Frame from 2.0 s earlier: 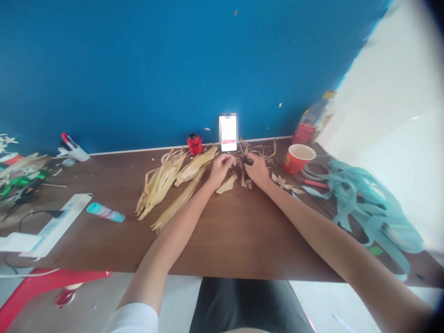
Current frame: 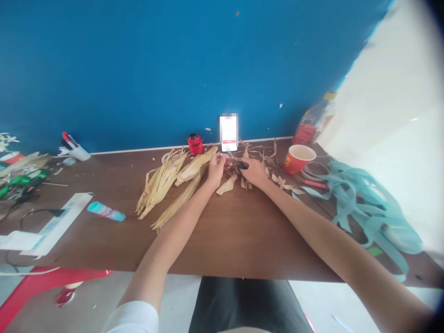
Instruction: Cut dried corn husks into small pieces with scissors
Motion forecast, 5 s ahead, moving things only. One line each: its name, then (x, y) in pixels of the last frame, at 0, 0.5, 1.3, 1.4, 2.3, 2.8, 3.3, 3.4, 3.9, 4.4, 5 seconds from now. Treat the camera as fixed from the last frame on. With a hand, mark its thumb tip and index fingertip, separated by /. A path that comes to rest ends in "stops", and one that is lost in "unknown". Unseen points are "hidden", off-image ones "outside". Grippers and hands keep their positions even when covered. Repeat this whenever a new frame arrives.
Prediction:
black-handled scissors: (237, 162) (237, 162) (235, 164) (235, 164) (235, 164) (236, 164) (239, 161) (242, 159) (241, 163) (240, 165) (236, 171)
right hand: (239, 168)/(234, 163) (239, 169)/(235, 164) (239, 170)/(233, 165) (239, 170)/(233, 165) (240, 170)/(233, 166) (239, 170)/(233, 165) (241, 168)/(238, 159) (243, 165)/(244, 156) (242, 166)/(249, 154) (247, 168)/(242, 165) (240, 165)/(238, 167)

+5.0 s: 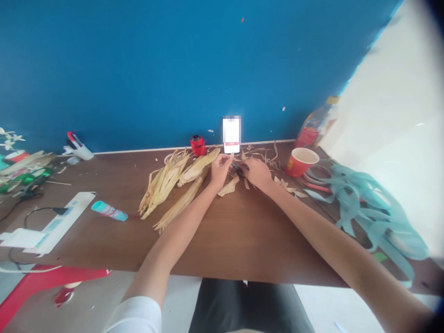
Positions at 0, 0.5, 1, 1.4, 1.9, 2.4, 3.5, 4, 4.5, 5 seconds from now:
black-handled scissors: (240, 170) (240, 170) (240, 170) (240, 170) (240, 170) (240, 170) (241, 160) (238, 163) stops
left hand: (233, 157)/(231, 160) (237, 162)/(237, 162) (236, 160)/(236, 161) (237, 160)/(237, 161) (239, 165)/(239, 163) (242, 165)/(243, 162) (234, 158)/(233, 158) (228, 155)/(228, 158) (226, 154)/(224, 158) (226, 154)/(224, 158)
right hand: (243, 167)/(240, 169) (241, 162)/(237, 163) (239, 166)/(236, 167) (240, 166)/(238, 168) (242, 165)/(239, 168) (241, 165)/(243, 172) (246, 164)/(243, 155) (239, 169)/(236, 162) stops

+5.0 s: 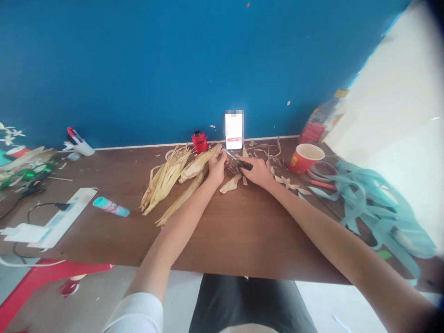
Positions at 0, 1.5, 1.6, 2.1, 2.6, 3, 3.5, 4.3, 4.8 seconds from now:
small corn husk piece: (225, 153) (225, 152) (225, 152) (225, 152) (225, 151) (225, 152) (226, 152) (229, 153) (239, 155)
left hand: (228, 150)/(225, 154) (227, 149)/(224, 153) (226, 149)/(224, 153) (226, 150)/(224, 153) (226, 150)/(225, 152) (227, 150)/(225, 152) (227, 151)/(225, 153) (230, 153)/(227, 151) (240, 159)/(239, 155)
right hand: (241, 168)/(235, 159) (241, 168)/(236, 159) (241, 169)/(236, 160) (242, 169)/(236, 160) (242, 168)/(237, 158) (242, 167)/(236, 159) (243, 167)/(236, 159) (242, 166)/(239, 157) (241, 163)/(243, 152)

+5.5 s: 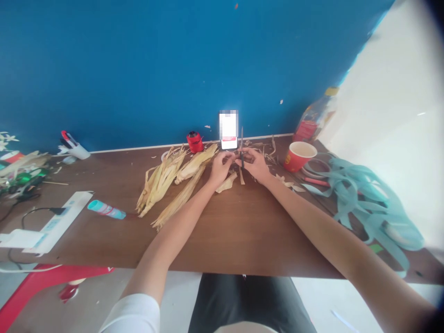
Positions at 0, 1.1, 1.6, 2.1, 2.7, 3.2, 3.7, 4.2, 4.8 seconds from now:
black-handled scissors: (242, 155) (235, 160) stops
small corn husk piece: (234, 156) (222, 152) stops
left hand: (235, 157)/(235, 157) (223, 151)/(220, 153) stops
right hand: (237, 163)/(238, 151) (237, 167)/(233, 158) stops

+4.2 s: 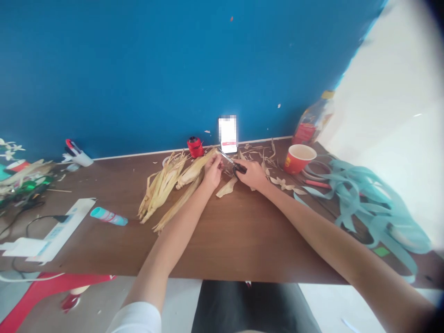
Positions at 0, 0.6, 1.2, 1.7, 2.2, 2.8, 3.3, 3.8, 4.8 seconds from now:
black-handled scissors: (234, 165) (233, 165) (233, 165) (233, 167) (234, 166) (234, 167) (234, 167) (235, 164) (241, 159)
small corn husk piece: (219, 154) (219, 155) (219, 155) (219, 157) (220, 156) (221, 157) (219, 156) (225, 158) (235, 162)
left hand: (221, 155)/(219, 157) (222, 156)/(220, 158) (221, 156)/(219, 159) (220, 157)/(219, 158) (222, 157)/(220, 159) (222, 156)/(220, 158) (221, 154)/(219, 159) (230, 158)/(226, 158) (237, 165)/(236, 164)
right hand: (238, 171)/(232, 162) (238, 171)/(230, 162) (237, 171)/(231, 163) (237, 172)/(231, 165) (237, 171)/(232, 163) (237, 172)/(232, 164) (237, 172)/(232, 165) (238, 170)/(233, 162) (242, 166)/(240, 156)

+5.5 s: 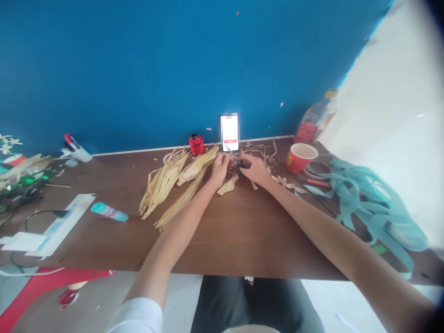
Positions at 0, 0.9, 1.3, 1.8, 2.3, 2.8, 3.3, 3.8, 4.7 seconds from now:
right hand: (240, 168)/(237, 161) (238, 170)/(235, 163) (239, 170)/(235, 162) (239, 169)/(234, 162) (241, 167)/(237, 159) (243, 162)/(241, 152) (241, 162)/(240, 153) (241, 162)/(240, 153) (239, 169)/(235, 161)

